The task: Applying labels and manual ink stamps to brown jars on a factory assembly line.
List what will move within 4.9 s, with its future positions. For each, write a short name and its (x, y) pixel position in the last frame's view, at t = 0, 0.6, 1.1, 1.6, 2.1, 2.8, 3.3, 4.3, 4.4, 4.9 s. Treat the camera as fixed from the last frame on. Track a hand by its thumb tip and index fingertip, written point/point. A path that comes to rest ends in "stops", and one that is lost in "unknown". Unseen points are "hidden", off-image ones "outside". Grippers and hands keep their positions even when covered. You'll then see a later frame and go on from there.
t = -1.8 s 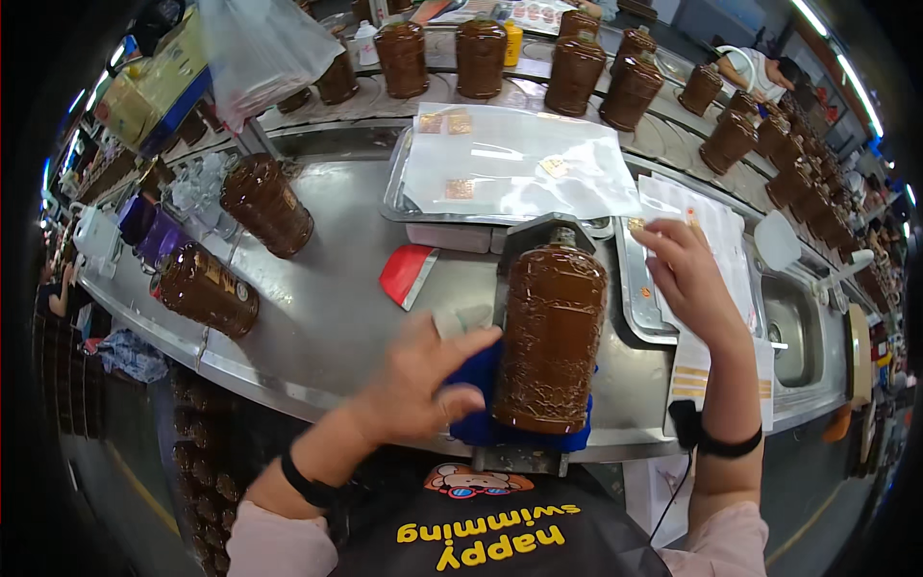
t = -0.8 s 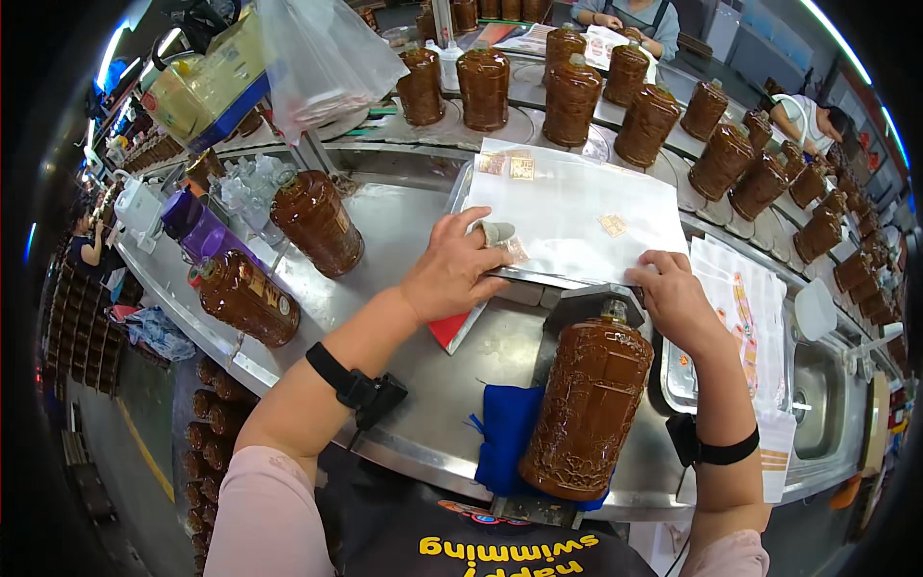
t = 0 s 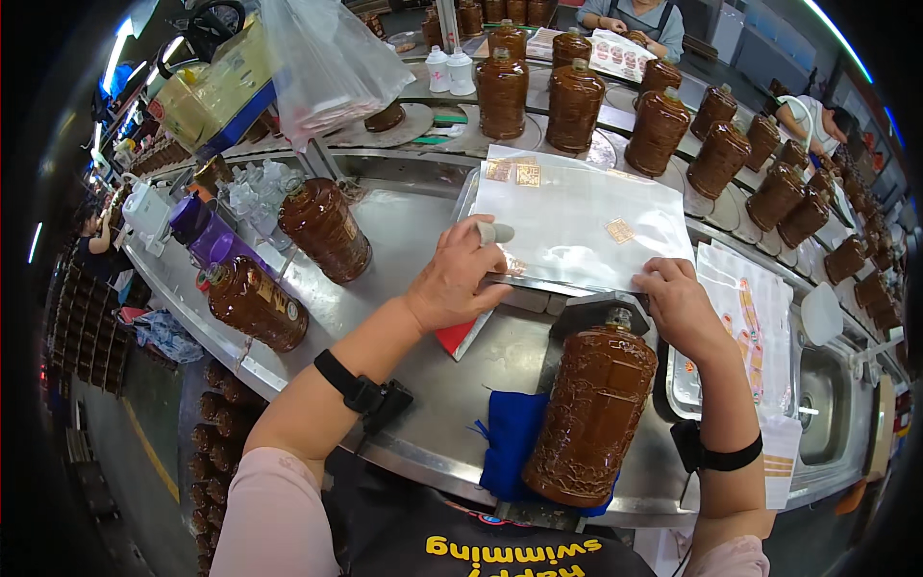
square gold-character decal label: (512, 265) (500, 275) (662, 427) (708, 484) (746, 315) (716, 313) (622, 429) stops
dark green squeegee card: hidden hidden hidden (719, 408) hidden hidden (664, 398) (660, 404) stops
left hand: (503, 290)/(511, 267) (495, 282)/(492, 269) (594, 352)/(619, 372) (637, 409)/(637, 378) (616, 377)/(627, 344) (561, 451)/(545, 356) (603, 391)/(573, 316) (596, 404)/(567, 315) stops
right hand: (653, 298)/(640, 288) (653, 298)/(641, 285) (682, 326)/(652, 314) (678, 416)/(681, 404) (739, 299)/(743, 296) (725, 308)/(733, 310) (633, 397)/(647, 390) (621, 405)/(646, 394) stops

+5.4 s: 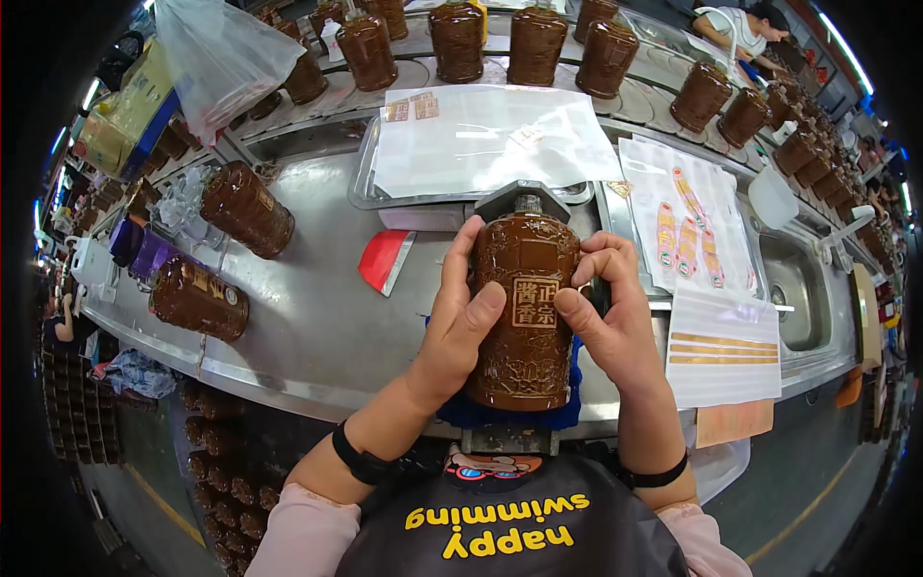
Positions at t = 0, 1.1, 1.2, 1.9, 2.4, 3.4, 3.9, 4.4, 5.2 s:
dark green squeegee card: (596, 294) (595, 293) (594, 293) (598, 292) (632, 290) (589, 335) (598, 334) (597, 297) (626, 290)
left hand: (508, 295)/(480, 225) (520, 294)/(481, 224) (522, 294)/(482, 224) (527, 342)/(532, 271) (521, 336)/(520, 283) (532, 352)/(530, 294) (533, 358)/(538, 311) (523, 355)/(533, 325) (545, 403)/(563, 326)
right hand: (554, 300)/(580, 283) (553, 294)/(577, 285) (553, 294)/(577, 285) (565, 291)/(580, 286) (631, 274)/(635, 223) (578, 322)/(566, 297) (594, 314)/(585, 291) (579, 329)/(549, 302) (612, 295)/(621, 251)

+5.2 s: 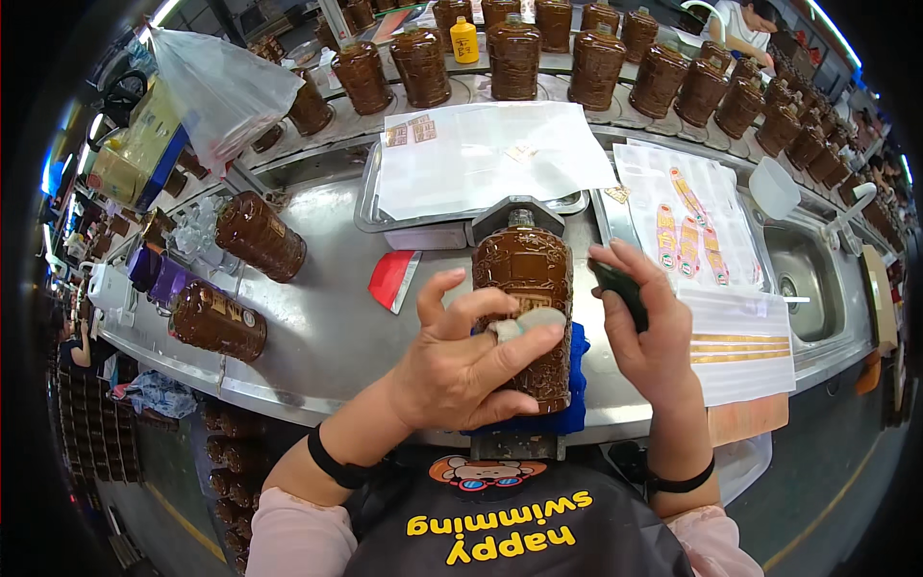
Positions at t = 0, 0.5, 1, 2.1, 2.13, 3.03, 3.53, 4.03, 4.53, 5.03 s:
square gold-character decal label: (534, 307) (528, 330) (528, 328) (639, 176) (640, 170) (542, 308) (532, 310) stops
dark green squeegee card: (619, 291) (606, 303) (592, 356) hidden hidden (596, 295) (596, 296) stops
left hand: (543, 405)/(557, 330) (513, 326)/(488, 263) (514, 313)/(487, 244) (488, 296)/(492, 261) (486, 296)/(490, 262) (495, 296)/(481, 249) (515, 298)/(482, 243) (517, 311)/(477, 244) (506, 300)/(485, 244) (506, 298)/(485, 245)
right hand: (607, 297)/(610, 253) (601, 305)/(608, 276) (590, 335)/(583, 314) (648, 163)/(657, 165) (642, 160)/(650, 162) (559, 298)/(570, 293) (557, 297)/(572, 293) (552, 308)/(575, 292) (549, 314)/(574, 292) (548, 315)/(573, 291)

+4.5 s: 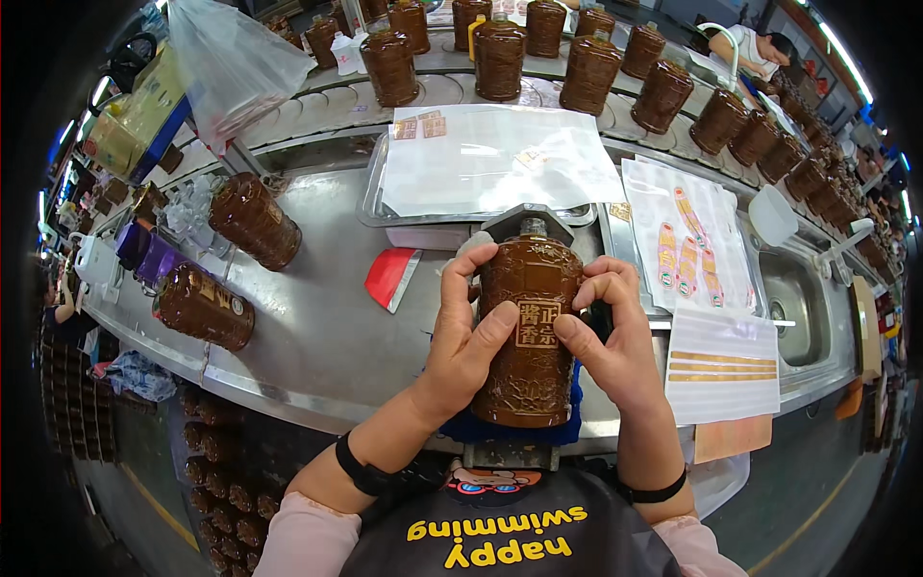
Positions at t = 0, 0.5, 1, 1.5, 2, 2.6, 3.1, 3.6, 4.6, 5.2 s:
dark green squeegee card: (598, 317) (598, 317) (596, 315) (596, 313) (600, 309) (605, 304) (606, 344) (600, 363) (592, 251) (589, 325)
left hand: (514, 310)/(495, 250) (514, 309)/(495, 252) (521, 319)/(493, 253) (516, 306)/(489, 244) (515, 307)/(486, 246) (530, 371)/(539, 320) (527, 338)/(537, 292) (539, 354)/(551, 306) (473, 372)/(463, 322) (519, 418)/(522, 358)
right hand: (556, 327)/(581, 307) (554, 328)/(580, 305) (552, 326)/(581, 306) (555, 311)/(581, 306) (558, 303)/(582, 303) (574, 300)/(588, 288) (603, 321)/(599, 305) (595, 353)/(587, 330) (559, 280)/(561, 264) (590, 300)/(594, 290)

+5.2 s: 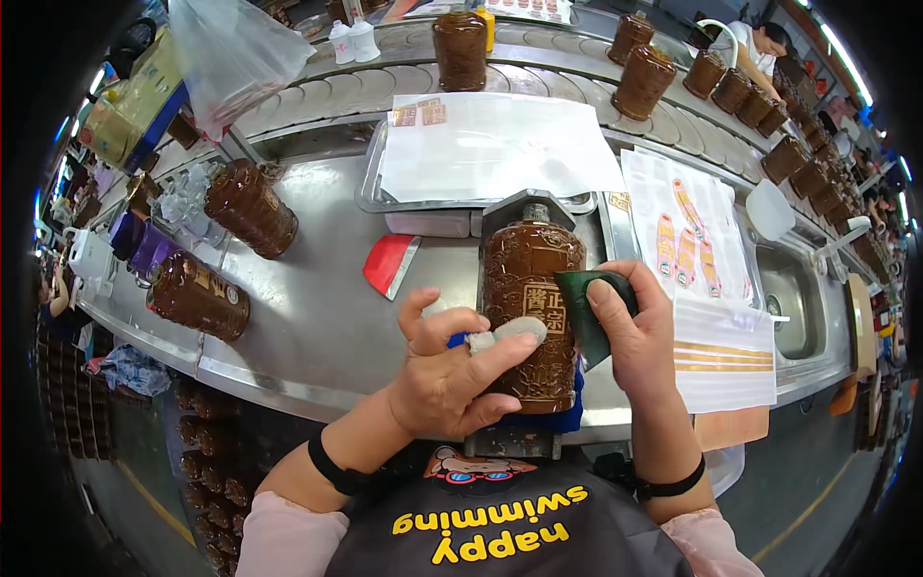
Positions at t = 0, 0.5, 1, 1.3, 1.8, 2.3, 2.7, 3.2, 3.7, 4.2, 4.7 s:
dark green squeegee card: (590, 312) (540, 385) (601, 342) (591, 322) (592, 325) (598, 328) (589, 333) (580, 322) (580, 322) (614, 318) (602, 313)
left hand: (520, 405)/(523, 344) (501, 403)/(492, 365) (514, 415)/(495, 335) (517, 413)/(515, 327) (519, 401)/(524, 341) (518, 413)/(515, 368) (515, 406)/(503, 347) (516, 393)/(485, 314) (506, 390)/(480, 312) (506, 397)/(482, 312) (529, 284)/(555, 278)
right hand: (590, 286)/(594, 277) (565, 389)/(545, 379) (587, 336)/(592, 319) (597, 291)/(593, 288) (600, 296)/(597, 294) (603, 304)/(601, 301) (595, 303)/(595, 291) (576, 346)/(576, 321) (584, 297)/(591, 287) (619, 286)/(616, 277) (602, 281)/(602, 275)

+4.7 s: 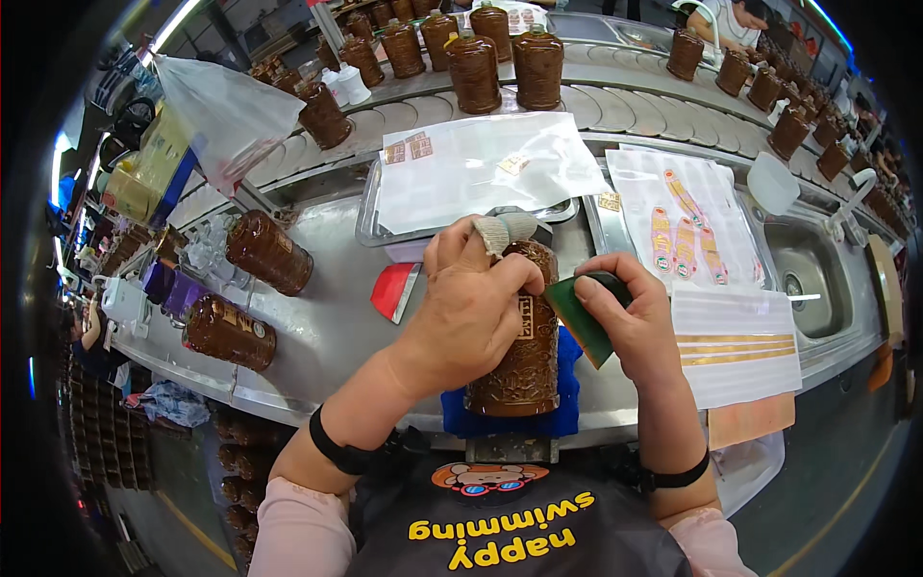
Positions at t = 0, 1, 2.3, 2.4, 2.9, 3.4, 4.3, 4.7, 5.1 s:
square gold-character decal label: (524, 316) (576, 325) (544, 337) (547, 338) (628, 178) (619, 183) (522, 320) stops
dark green squeegee card: (584, 314) hidden (632, 315) (634, 318) hidden hidden (583, 302) stops
left hand: (503, 295)/(527, 286) (506, 312)/(508, 297) (530, 334)/(527, 323) (532, 334)/(528, 323) (481, 315)/(484, 275) (449, 311)/(450, 280) (503, 306)/(473, 263) (505, 316)/(471, 263) (506, 315)/(476, 269)
right hand: (578, 283)/(581, 277) (546, 324)/(539, 290) (574, 322)/(586, 307) (580, 320)/(592, 304) (633, 166)/(637, 165) (624, 176)/(632, 174) (540, 305)/(562, 300) (538, 315)/(562, 304) (535, 315)/(564, 303)

